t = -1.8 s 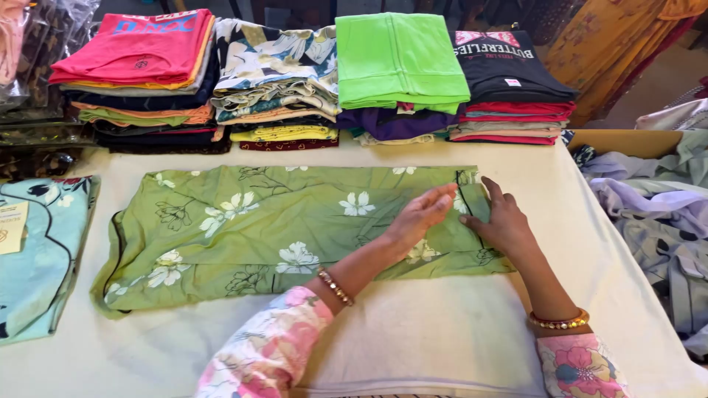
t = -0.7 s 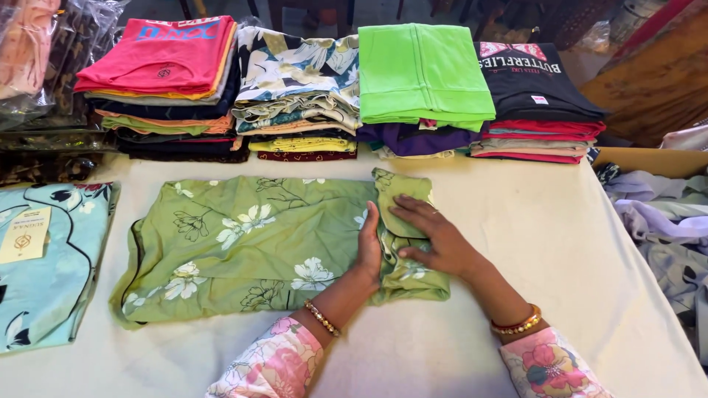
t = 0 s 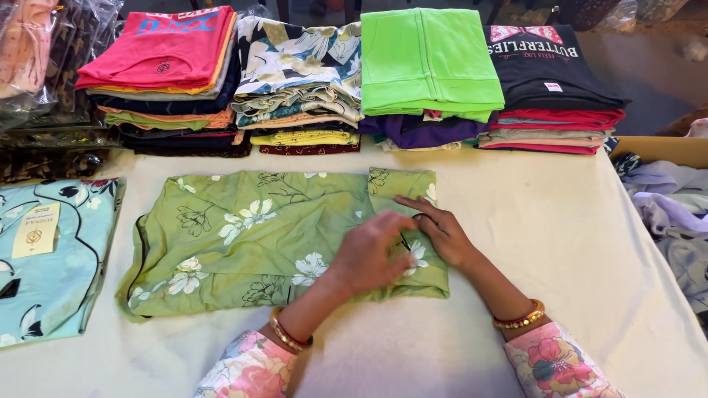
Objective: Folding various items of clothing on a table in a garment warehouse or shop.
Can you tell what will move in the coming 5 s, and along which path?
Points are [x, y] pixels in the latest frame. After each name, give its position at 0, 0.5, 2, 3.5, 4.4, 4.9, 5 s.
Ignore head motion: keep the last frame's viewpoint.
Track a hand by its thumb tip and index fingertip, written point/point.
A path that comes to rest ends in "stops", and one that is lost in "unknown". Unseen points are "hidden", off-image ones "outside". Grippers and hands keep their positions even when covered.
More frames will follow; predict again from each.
green floral shirt: [285, 241] [281, 241] [278, 240] [423, 247] stops
left hand: [412, 257]/[410, 227] [367, 229]/[364, 196] [349, 244]/[363, 201] [297, 217]/[291, 182] [306, 225]/[327, 200] [301, 227]/[329, 211] [301, 227]/[325, 216]
right hand: [418, 219]/[398, 200] [417, 224]/[428, 235] [414, 221]/[432, 181] [346, 223]/[339, 201] [351, 224]/[342, 222] [339, 253]/[340, 239] [342, 259]/[335, 242]

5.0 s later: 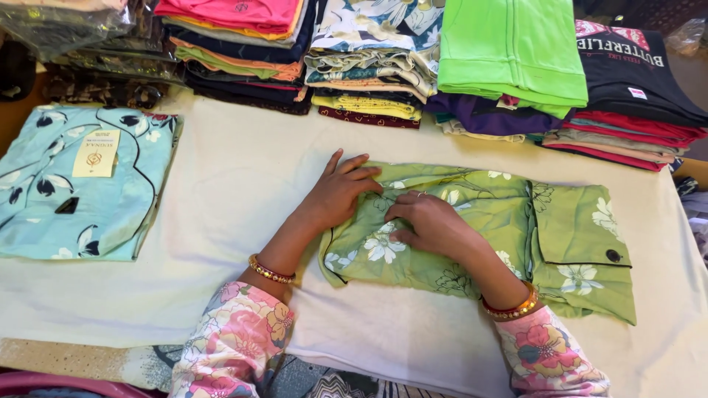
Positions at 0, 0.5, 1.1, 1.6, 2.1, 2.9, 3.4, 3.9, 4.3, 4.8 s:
green floral shirt: [476, 238] [476, 240] [475, 238] [472, 238] [474, 239] [463, 240] [424, 228] [409, 219] [400, 220] [400, 223]
left hand: [352, 200]/[378, 194] [369, 179]/[387, 152] [381, 190]/[398, 173] [365, 191]/[387, 183] [362, 189]/[374, 184] [490, 285]/[501, 242] [424, 197]/[443, 186] [375, 208]/[384, 199] [388, 220]/[366, 175] [343, 231]/[330, 187]
right hand: [394, 238]/[390, 220] [428, 213]/[426, 189] [438, 206]/[440, 203] [431, 226]/[430, 215] [460, 210]/[452, 195] [585, 251]/[609, 215] [474, 220]/[494, 163] [390, 156]/[384, 136] [372, 155]/[362, 140] [346, 170]/[337, 154]

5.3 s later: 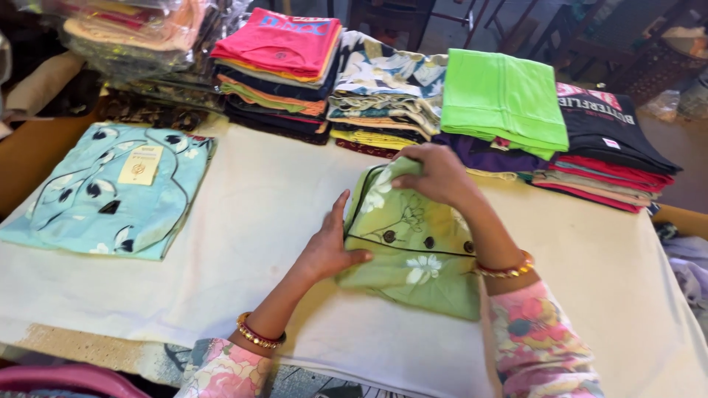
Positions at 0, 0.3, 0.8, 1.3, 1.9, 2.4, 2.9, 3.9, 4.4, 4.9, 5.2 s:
green floral shirt: [412, 241] [454, 192] [498, 196] [444, 267] [441, 264] [442, 260] [446, 261] [449, 259] [451, 261] [445, 259] [444, 259]
left hand: [369, 258]/[344, 190] [381, 199]/[380, 130] [421, 181]/[468, 134] [396, 205]/[405, 195] [405, 197]/[402, 164] [397, 197]/[396, 177] [405, 265]/[410, 223] [416, 306]/[449, 294] [423, 295]/[447, 286] [476, 331]/[505, 282] [487, 293]/[507, 259]
right hand: [393, 189]/[395, 166] [519, 179]/[533, 151] [562, 234]/[579, 217] [529, 243]/[528, 234] [504, 217]/[508, 200] [513, 225]/[522, 205] [489, 310]/[495, 265] [507, 312]/[490, 286] [518, 312]/[503, 277] [514, 296]/[527, 251] [516, 292]/[526, 248]

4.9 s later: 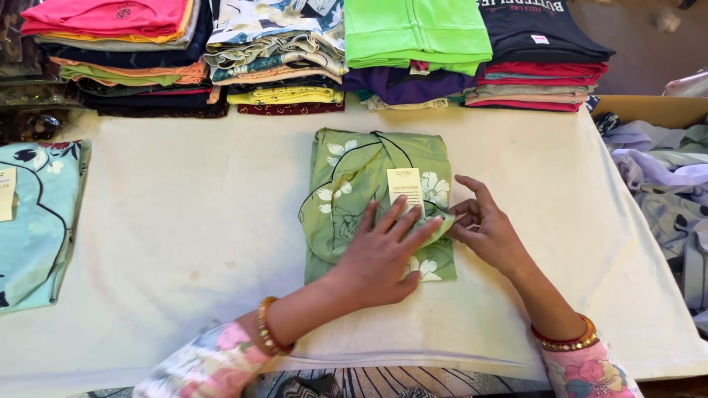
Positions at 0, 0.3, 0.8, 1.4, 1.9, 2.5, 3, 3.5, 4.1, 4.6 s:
left hand: [416, 273]/[436, 218] [427, 231]/[439, 191] [410, 169]/[417, 157] [427, 187]/[433, 174] [442, 262]/[448, 202] [331, 221]/[317, 156] [335, 247]/[342, 193] [343, 224]/[349, 209] [373, 260]/[379, 213] [390, 208]/[386, 165]
right hand: [452, 227]/[459, 178] [451, 223]/[456, 176] [430, 218]/[426, 201] [426, 220]/[433, 206] [464, 214]/[462, 176] [448, 229]/[451, 186] [442, 252]/[436, 219] [423, 247]/[421, 207] [406, 268]/[396, 220] [390, 212]/[390, 167]

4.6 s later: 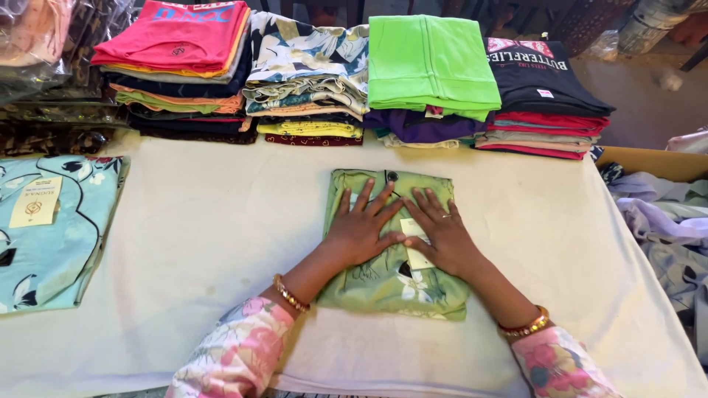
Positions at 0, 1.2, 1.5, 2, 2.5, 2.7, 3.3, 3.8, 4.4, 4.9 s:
green floral shirt: [393, 243] [394, 241] [395, 242] [392, 243] [395, 242] [395, 249] [222, 217] [76, 214] [84, 212] [93, 218]
left hand: [404, 239]/[401, 198] [356, 206]/[335, 183] [352, 233]/[331, 185] [342, 242]/[345, 203] [349, 260]/[355, 208] [346, 268]/[352, 206] [136, 244]/[135, 159] outside outside outside
right hand: [404, 243]/[405, 200] [439, 226]/[454, 203] [440, 245]/[456, 200] [448, 260]/[448, 213] [448, 286]/[433, 218] [448, 288]/[434, 217] [277, 256]/[248, 179] [105, 247]/[99, 186] [101, 251]/[100, 190] [111, 199]/[137, 153]

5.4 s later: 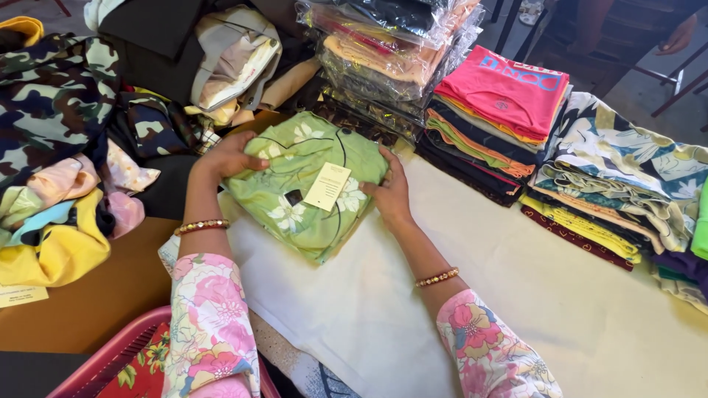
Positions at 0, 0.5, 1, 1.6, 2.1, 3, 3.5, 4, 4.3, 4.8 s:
grey garment with black polka dots: outside outside outside outside outside outside outside [671, 397] [695, 365] outside
left hand: [269, 167]/[255, 135] [262, 155]/[252, 122] [340, 159]/[325, 127] [422, 225]/[427, 186] outside/[635, 357] outside [639, 340]/[658, 312] [606, 283]/[634, 256] [535, 210]/[577, 181] [553, 220]/[553, 182]
right hand: [359, 187]/[378, 147] [351, 183]/[375, 142] [336, 204]/[344, 170] [429, 334]/[421, 291] outside outside outside outside outside outside

